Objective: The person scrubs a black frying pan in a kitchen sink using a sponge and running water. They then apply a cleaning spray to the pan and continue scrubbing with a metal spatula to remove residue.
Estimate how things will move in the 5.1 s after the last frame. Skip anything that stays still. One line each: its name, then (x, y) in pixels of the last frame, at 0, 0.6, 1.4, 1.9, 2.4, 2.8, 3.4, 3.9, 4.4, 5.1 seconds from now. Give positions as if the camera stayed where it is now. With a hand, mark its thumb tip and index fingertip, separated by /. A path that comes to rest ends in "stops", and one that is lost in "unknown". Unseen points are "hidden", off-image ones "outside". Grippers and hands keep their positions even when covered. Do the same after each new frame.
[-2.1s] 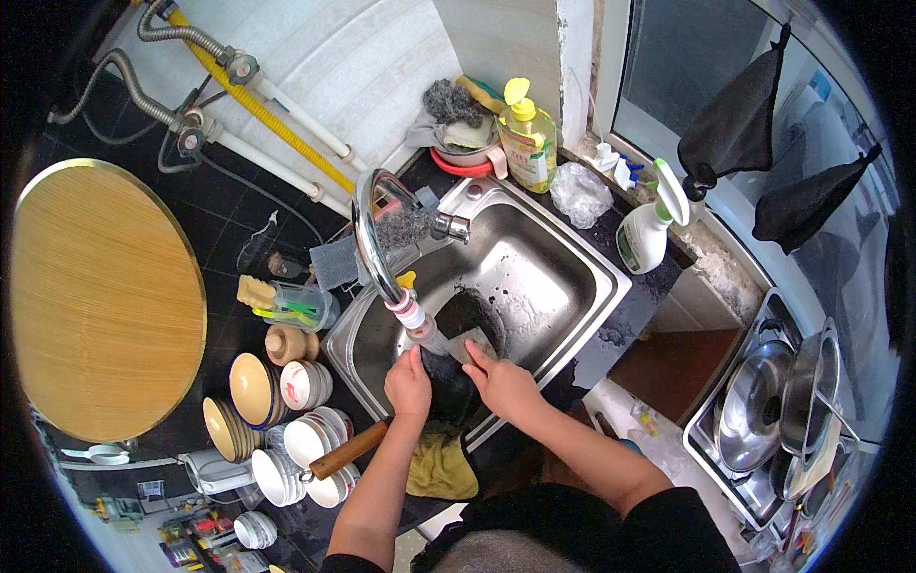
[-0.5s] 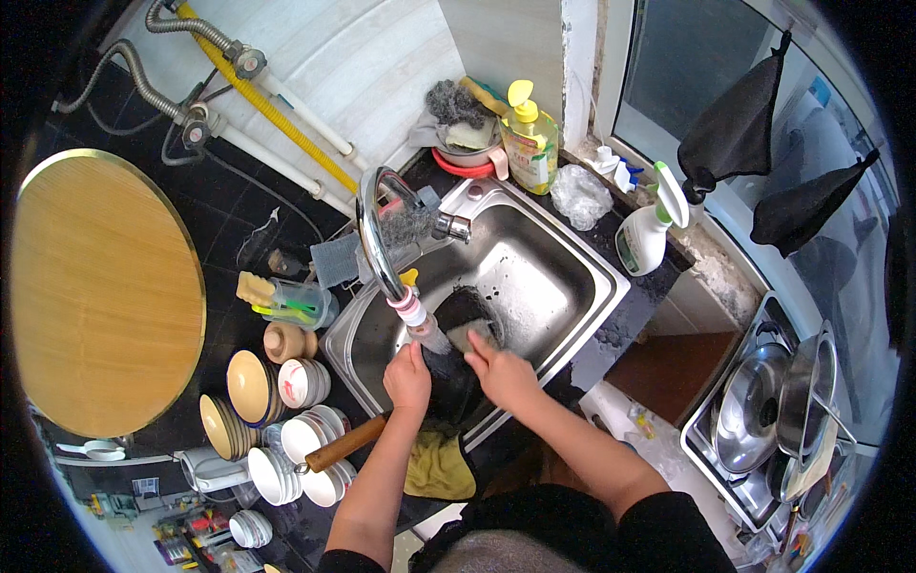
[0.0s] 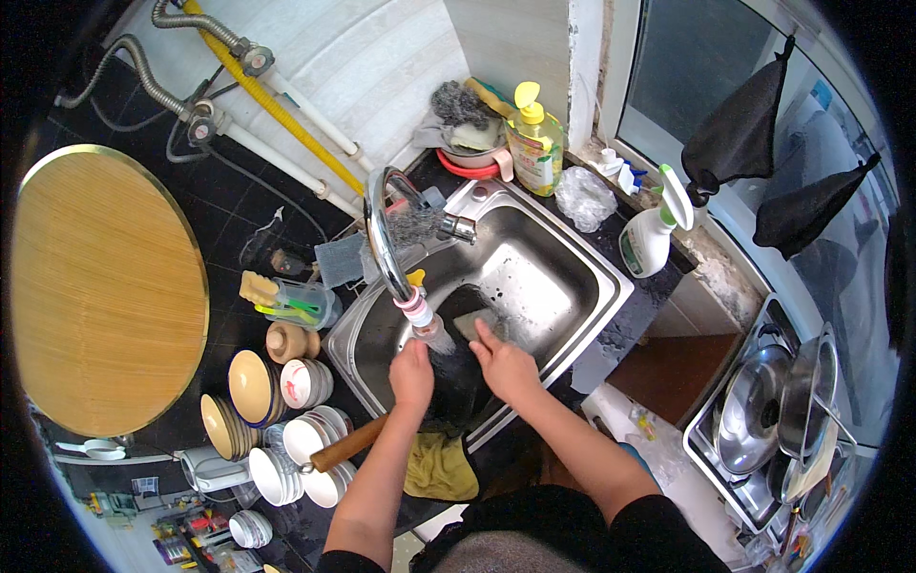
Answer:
black frying pan with wooden handle: (454, 365) (464, 367) (462, 371) (461, 367) (455, 361) (459, 362) (452, 363) (455, 366) (473, 368) (477, 358)
metal scraper spatula: (477, 327) (474, 356) (473, 370) (475, 334) (486, 335) (484, 322) (471, 342) (475, 339) (486, 334) (485, 316)
left hand: (420, 339)/(421, 349) (433, 344)/(438, 355) (428, 346)/(431, 351) (429, 344)/(430, 349) (417, 340)/(415, 351) (422, 346)/(417, 358) (413, 350)/(406, 369) (416, 357)/(412, 377) (452, 340)/(447, 351) (459, 353)/(452, 365)
right hand: (473, 346)/(479, 320) (473, 384)/(474, 351) (472, 398)/(469, 366) (472, 357)/(475, 330) (483, 351)/(490, 330) (480, 335)/(486, 318) (468, 359)/(472, 338) (473, 351)/(478, 331) (483, 349)/(490, 329) (478, 338)/(483, 313)

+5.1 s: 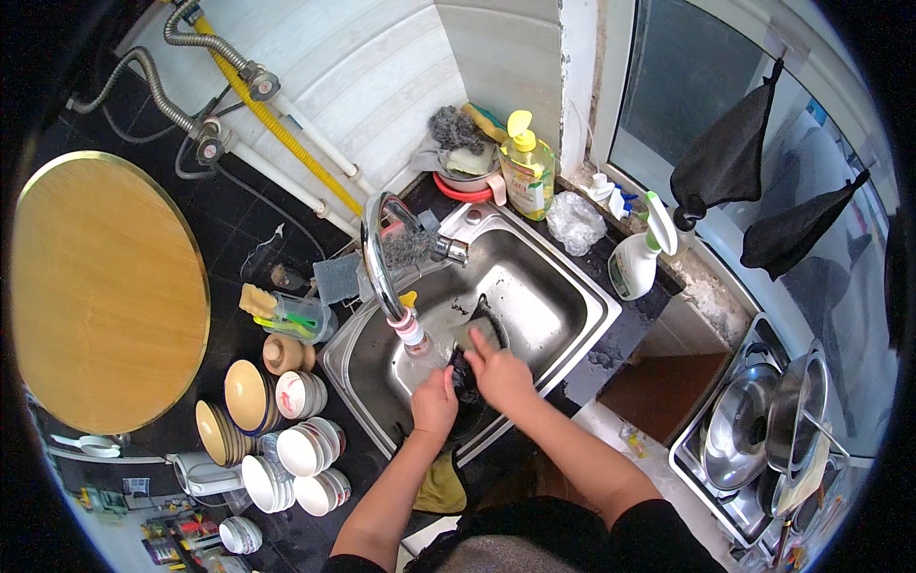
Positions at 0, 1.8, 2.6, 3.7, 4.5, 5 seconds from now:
black frying pan with wooden handle: (467, 375) (453, 376) (460, 376) (454, 381) (451, 378) (448, 376)
metal scraper spatula: (475, 335) (457, 345) (474, 339) (468, 334) (463, 343) (466, 372)
left hand: (450, 370)/(443, 382) (425, 367)/(423, 379) (432, 371)/(430, 383) (424, 383)/(423, 396) (415, 373)/(416, 388) (415, 369)/(417, 379)
right hand: (468, 356)/(473, 332) (452, 364)/(457, 339) (471, 355)/(478, 335) (465, 349)/(472, 332) (458, 365)/(464, 341) (462, 392)/(468, 362)

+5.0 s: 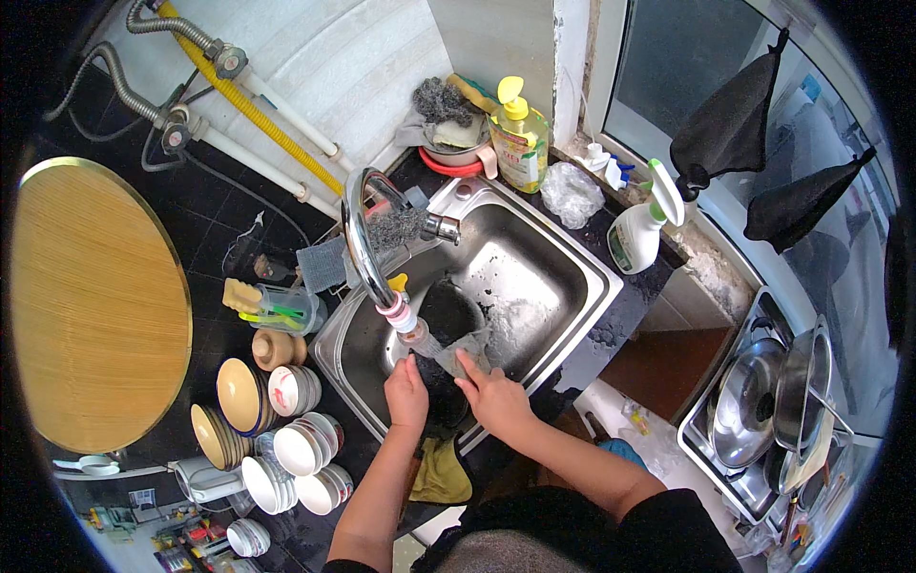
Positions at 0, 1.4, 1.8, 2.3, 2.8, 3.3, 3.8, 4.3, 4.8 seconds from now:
metal scraper spatula: (464, 357) (465, 313) (472, 324) (461, 357) (460, 359) (469, 327) (467, 348) (461, 334) (467, 309)
left hand: (410, 357)/(412, 368) (424, 340)/(430, 337) (418, 329)/(422, 334) (416, 330)/(417, 338) (401, 335)/(410, 334) (403, 341)/(412, 336) (416, 339)/(422, 347) (410, 343)/(417, 355) (422, 351)/(426, 361)
right hand: (461, 379)/(465, 347) (460, 340)/(467, 312) (465, 355)/(470, 325) (460, 379)/(466, 348) (461, 374)/(467, 349) (461, 350)/(469, 326) (465, 367)/(469, 338) (458, 358)/(464, 327) (461, 335)/(467, 311)

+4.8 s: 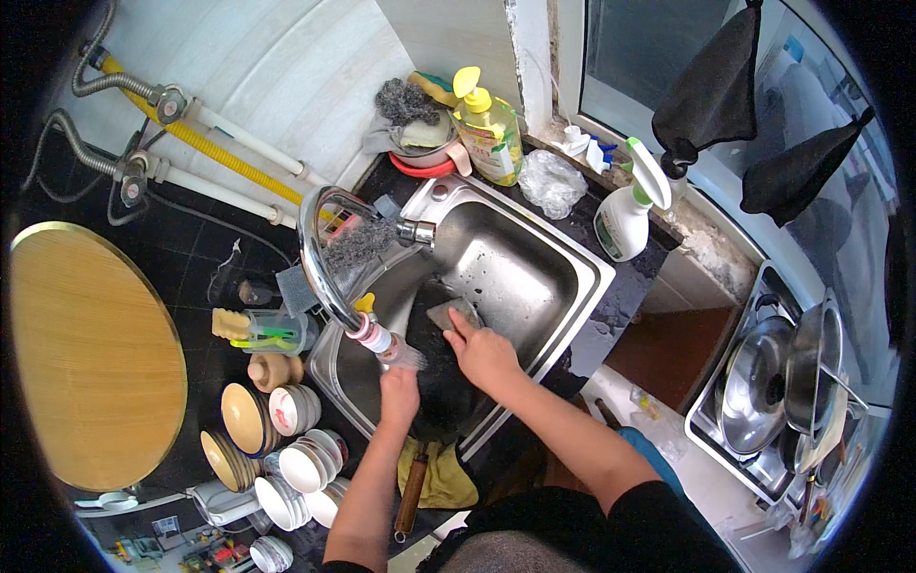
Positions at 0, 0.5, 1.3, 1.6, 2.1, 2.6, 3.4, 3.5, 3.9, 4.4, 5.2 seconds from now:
black frying pan with wooden handle: (444, 362) (448, 370) (443, 376) (449, 376) (447, 375) (448, 375) (454, 374) (460, 373) (448, 374) (445, 376) (439, 374)
metal scraper spatula: (452, 315) (452, 325) (451, 334) (452, 344) (452, 351) (454, 340) (455, 316) (453, 311) (465, 327) (469, 320) (456, 313)
left hand: (412, 361)/(417, 371) (421, 383)/(423, 391) (423, 399)/(421, 403) (421, 375)/(421, 377) (412, 376)/(416, 394) (420, 377)/(418, 395) (434, 379)/(429, 396) (441, 381)/(435, 398) (421, 378)/(417, 395) (411, 373)/(412, 390) (399, 373)/(405, 386)
right hand: (448, 342)/(452, 316) (451, 347)/(455, 325) (449, 354)/(454, 330) (450, 368)/(454, 340) (452, 373)/(453, 345) (454, 356)/(456, 333) (452, 333)/(459, 314) (452, 329)/(458, 310) (473, 347)/(472, 321) (475, 328)/(482, 329) (461, 323)/(480, 329)

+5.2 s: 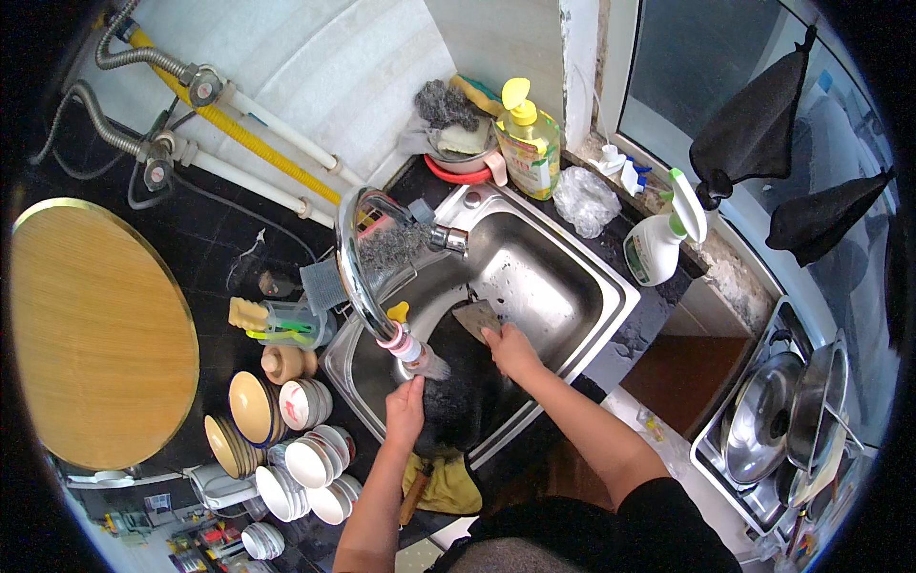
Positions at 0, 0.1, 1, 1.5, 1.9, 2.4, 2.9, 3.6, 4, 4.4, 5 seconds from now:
metal scraper spatula: (478, 321) (477, 332) (476, 322) (478, 343) (473, 359) (492, 330) (469, 364) (463, 362) (482, 340) stops
left hand: (417, 377)/(421, 390) (419, 379)/(423, 392) (419, 378)/(422, 393) (425, 378)/(429, 391) (432, 373)/(434, 386) (432, 374)/(434, 389) (419, 363)/(426, 376) (418, 367)/(419, 377) (432, 368)/(428, 373) (433, 362)/(432, 370) (426, 386)/(422, 404)
right hand: (482, 332)/(500, 339) (482, 341)/(500, 345) (483, 331)/(502, 335) (488, 360)/(511, 359) (485, 370)/(508, 367) (497, 348)/(518, 348) (478, 383)/(502, 376) (476, 372)/(498, 369) (490, 354)/(510, 358) stops

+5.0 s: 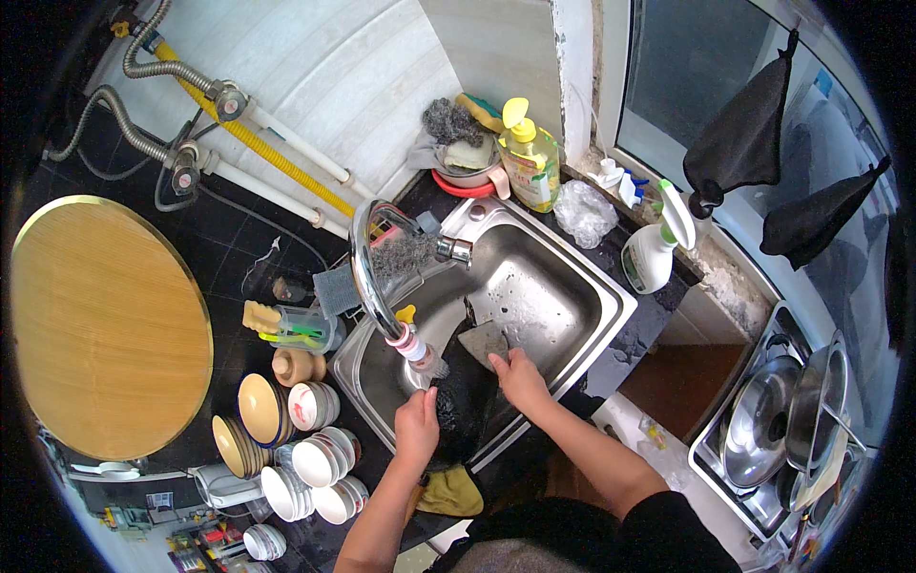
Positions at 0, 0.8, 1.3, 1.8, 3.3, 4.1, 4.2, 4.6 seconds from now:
metal scraper spatula: (484, 344) (476, 360) (474, 364) (484, 343) (473, 374) (472, 390) (478, 371) (468, 371)
right hand: (491, 357)/(510, 362) (483, 374)/(502, 378) (484, 369)/(497, 383) (488, 362)/(507, 350) (477, 403)/(475, 368) (476, 414)/(472, 381) (479, 402)/(476, 369) (471, 401)/(472, 367)

